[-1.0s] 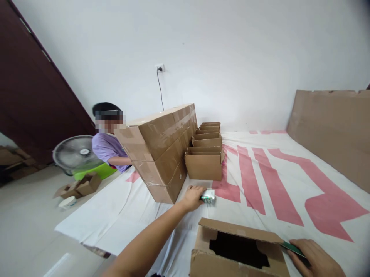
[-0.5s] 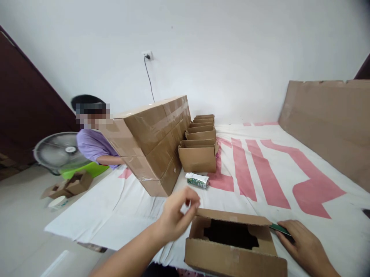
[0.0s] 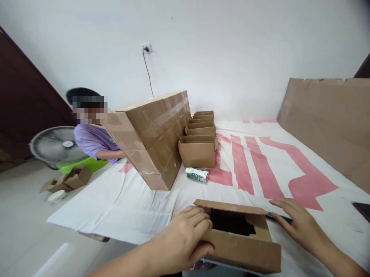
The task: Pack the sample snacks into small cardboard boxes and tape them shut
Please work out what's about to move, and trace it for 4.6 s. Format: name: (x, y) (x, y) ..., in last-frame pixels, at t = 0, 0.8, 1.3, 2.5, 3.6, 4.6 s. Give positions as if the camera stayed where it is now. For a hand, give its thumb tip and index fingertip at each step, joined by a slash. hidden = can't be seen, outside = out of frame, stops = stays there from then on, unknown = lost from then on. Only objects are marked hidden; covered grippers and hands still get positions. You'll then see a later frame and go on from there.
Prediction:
left hand: (214, 246)/(213, 235) (211, 237)/(223, 231) (208, 236)/(219, 232) stops
right hand: (274, 213)/(272, 203) (244, 241)/(235, 227) (238, 222)/(234, 226) (241, 211)/(241, 214) (233, 229)/(229, 234) (236, 217)/(235, 221)

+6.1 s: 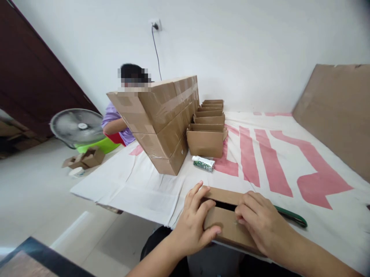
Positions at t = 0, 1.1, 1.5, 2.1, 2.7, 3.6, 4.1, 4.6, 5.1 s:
small cardboard box: (234, 219) (230, 218) (231, 218) (234, 221) (239, 238) (232, 213) (224, 194) stops
white and yellow snack pouch: hidden hidden hidden (241, 235) (239, 237) (231, 202) (223, 134) (211, 123) (213, 125)
left hand: (221, 229)/(215, 206) (212, 215)/(215, 205) (212, 217)/(213, 206) (203, 246)/(211, 238) (200, 242)/(200, 237) (190, 221)/(190, 222) (204, 143)/(192, 121) (207, 124)/(207, 123) (209, 126)/(208, 124)
right hand: (242, 215)/(239, 222) (336, 258)/(329, 251) (326, 260)/(325, 255) outside/(250, 245) (268, 250)/(263, 248) (254, 196)/(259, 206) (243, 130)/(248, 139) (222, 128)/(227, 123) (216, 132)/(219, 127)

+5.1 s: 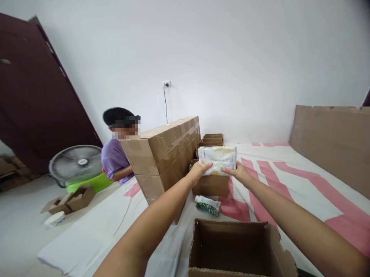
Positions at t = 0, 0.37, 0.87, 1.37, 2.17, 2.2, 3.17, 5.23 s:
small cardboard box: (238, 251) (238, 251) (244, 260) (229, 236) (213, 210) (213, 210) (203, 195) (203, 195)
white and yellow snack pouch: (217, 161) (236, 162) (263, 190) (274, 199) (281, 217) (276, 219) (211, 240) (208, 220)
left hand: (214, 164)/(212, 161) (202, 181)/(201, 174) outside/(194, 220) unknown
right hand: (222, 169)/(223, 163) (240, 172)/(239, 166) (267, 197)/(268, 192) (274, 207)/(277, 200) (286, 233)/(280, 223) (281, 235)/(275, 225) unknown

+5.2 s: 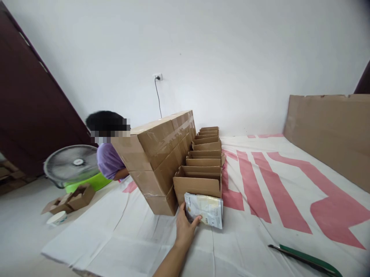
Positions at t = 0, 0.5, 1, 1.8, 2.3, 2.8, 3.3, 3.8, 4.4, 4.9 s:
white and yellow snack pouch: (203, 210) (203, 210) (203, 210) (197, 208) (197, 209) (197, 208) (197, 207) (198, 208) (204, 200) (208, 193)
left hand: (197, 214)/(186, 201) (197, 214)/(187, 203) (198, 214)/(187, 203) (191, 214)/(179, 203) (196, 217)/(189, 204) (195, 215)/(184, 204) (193, 216)/(184, 204) (192, 215)/(184, 204) (198, 207)/(191, 196) (204, 200)/(197, 190)

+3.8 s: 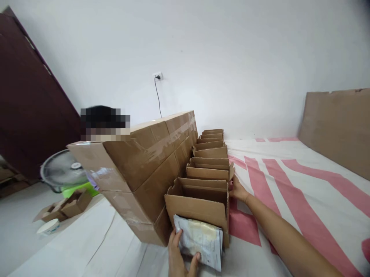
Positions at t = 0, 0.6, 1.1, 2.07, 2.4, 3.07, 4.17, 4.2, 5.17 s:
white and yellow snack pouch: (198, 242) (206, 228) (211, 217) (210, 221) stops
small taped cardboard box: hidden (80, 206) (80, 206) (100, 262) outside outside outside outside outside
left hand: (190, 248)/(180, 231) (198, 235)/(189, 219) (206, 225)/(197, 210) (67, 222)/(63, 219) (99, 251)/(96, 249) outside/(199, 259) outside stops
right hand: (223, 193)/(226, 171) (222, 185)/(225, 172) (239, 209)/(235, 203) outside outside outside unknown

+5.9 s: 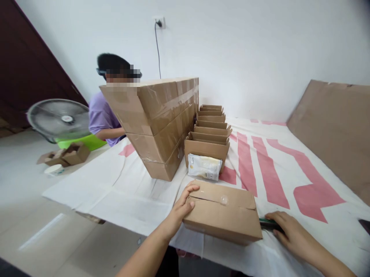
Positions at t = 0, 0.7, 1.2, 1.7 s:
green utility knife: (272, 224) (282, 222) stops
right hand: (275, 223)/(266, 216) (228, 196)/(226, 202) (234, 193)/(231, 198) (302, 238)/(297, 236)

